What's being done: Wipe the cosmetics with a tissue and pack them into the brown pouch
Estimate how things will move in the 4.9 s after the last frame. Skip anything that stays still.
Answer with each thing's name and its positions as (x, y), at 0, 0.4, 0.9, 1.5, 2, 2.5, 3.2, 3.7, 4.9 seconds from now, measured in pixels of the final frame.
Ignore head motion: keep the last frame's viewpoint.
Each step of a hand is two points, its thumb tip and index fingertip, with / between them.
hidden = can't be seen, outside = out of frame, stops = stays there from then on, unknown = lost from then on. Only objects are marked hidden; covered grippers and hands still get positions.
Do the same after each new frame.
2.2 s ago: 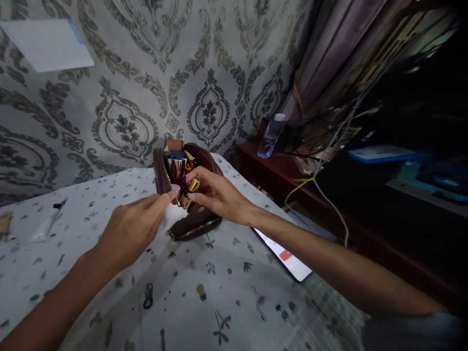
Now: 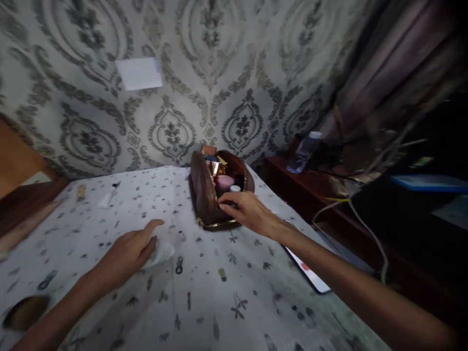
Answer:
white tissue: (162, 251) (109, 210) (115, 211) (154, 289) (141, 254) (153, 263) (133, 265) (136, 262) (155, 283)
white tube with black cap: (107, 197) (107, 197) (122, 200) (175, 254) (161, 252) (164, 248) (142, 265) (151, 264) (169, 272)
left hand: (158, 237)/(163, 223) (106, 206)/(108, 200) (115, 207)/(115, 206) (151, 288)/(158, 260) (138, 257)/(149, 247) (163, 259)/(164, 261) (140, 245)/(143, 256) (149, 251)/(149, 256) (170, 291)/(171, 282)
right hand: (222, 205)/(216, 207) (219, 207)/(213, 205) (167, 253)/(166, 253) (167, 253)/(170, 248) (147, 275)/(156, 265) (154, 272)/(160, 274) (134, 297)/(146, 284) (155, 283)/(161, 291) (164, 266)/(182, 262)

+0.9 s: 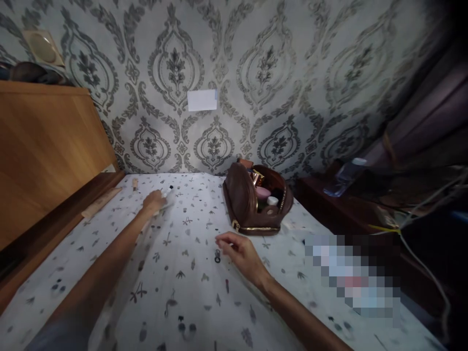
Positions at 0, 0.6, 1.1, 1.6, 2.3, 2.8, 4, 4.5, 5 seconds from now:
white tissue: (163, 203) (205, 267) (202, 235) (207, 245) (195, 242) (195, 241) (207, 262) (213, 260) (209, 254)
white tube with black cap: (170, 195) (223, 243) (216, 238) (216, 236) (201, 244) (203, 247) (220, 255) (227, 250) (227, 240)
left hand: (165, 200)/(163, 199) (205, 265)/(207, 246) (203, 236)/(205, 232) (218, 243)/(215, 247) (204, 228)/(201, 238) (208, 234)/(203, 240) (221, 271)/(219, 266) (224, 265)/(213, 266) (221, 255)/(206, 266)
right hand: (218, 240)/(214, 241) (221, 239)/(217, 239) (208, 252)/(208, 248) (208, 253)/(210, 257) (200, 263)/(201, 261) (203, 265)/(210, 271) (226, 246)/(232, 250) (241, 236)/(246, 245) (220, 247)/(219, 248)

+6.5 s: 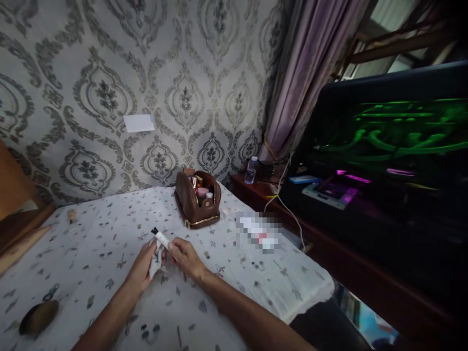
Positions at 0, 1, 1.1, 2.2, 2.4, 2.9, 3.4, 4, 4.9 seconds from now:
white tissue: (156, 261) (164, 260) (164, 259) (187, 213) (190, 207) (190, 208) hidden hidden hidden
white tube with black cap: (163, 240) (210, 218) (214, 210) (209, 181) (207, 182) (208, 184) (202, 187) (198, 193) (197, 193)
left hand: (163, 239)/(161, 246) (172, 239)/(171, 246) (172, 239)/(171, 247) (193, 204)/(195, 197) (195, 203)/(196, 198) (193, 205)/(195, 197) (193, 205)/(196, 198) (193, 204)/(197, 197) (167, 235)/(169, 222)
right hand: (167, 243)/(170, 254) (204, 216)/(206, 216) (209, 207)/(209, 209) (210, 188)/(212, 190) (210, 188)/(209, 187) (210, 186)/(209, 186) (201, 191)/(199, 188) (200, 190)/(196, 186) (206, 190)/(201, 187)

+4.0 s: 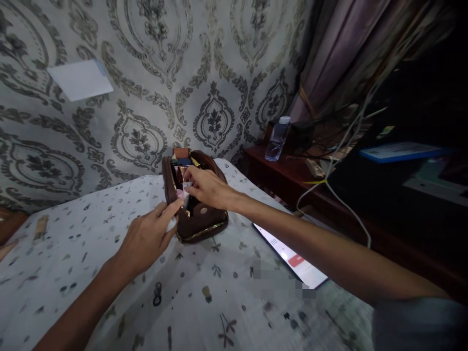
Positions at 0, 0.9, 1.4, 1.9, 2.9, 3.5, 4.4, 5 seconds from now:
white tissue: hidden hidden (53, 275) (29, 232) (123, 321) (114, 322) (78, 344) outside
beige tube with silver cap: (41, 227) (41, 227) (41, 227) (77, 230) (163, 237) (141, 247) (136, 274) (141, 291)
left hand: (174, 219)/(183, 203) (135, 273)/(143, 245) (54, 276)/(70, 257) (33, 232)/(27, 231) (125, 321)/(136, 296) (117, 319)/(130, 288) (49, 287)/(98, 282) (83, 319)/(106, 314)
right hand: (188, 189)/(181, 183) (196, 190)/(190, 183) (192, 217)/(200, 221) (140, 277)/(139, 272) (117, 320)/(131, 292) outside/(109, 337) outside outside

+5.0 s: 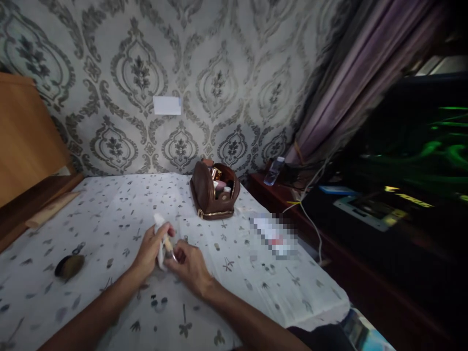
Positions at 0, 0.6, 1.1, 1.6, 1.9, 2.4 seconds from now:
white tissue: (160, 240) (166, 243) (155, 240) (171, 245) stops
beige tube with silver cap: (167, 245) (166, 228) (163, 242) (171, 224) (176, 222) (190, 232)
left hand: (170, 223)/(171, 231) (176, 227)/(176, 236) (156, 213)/(161, 225) (184, 235)/(183, 240) (184, 239)/(179, 241) (182, 231)/(178, 243)
right hand: (168, 260)/(176, 259) (169, 250)/(175, 250) (173, 257)/(176, 256) (173, 255)/(175, 253) (184, 235)/(183, 233) (201, 220)/(200, 227)

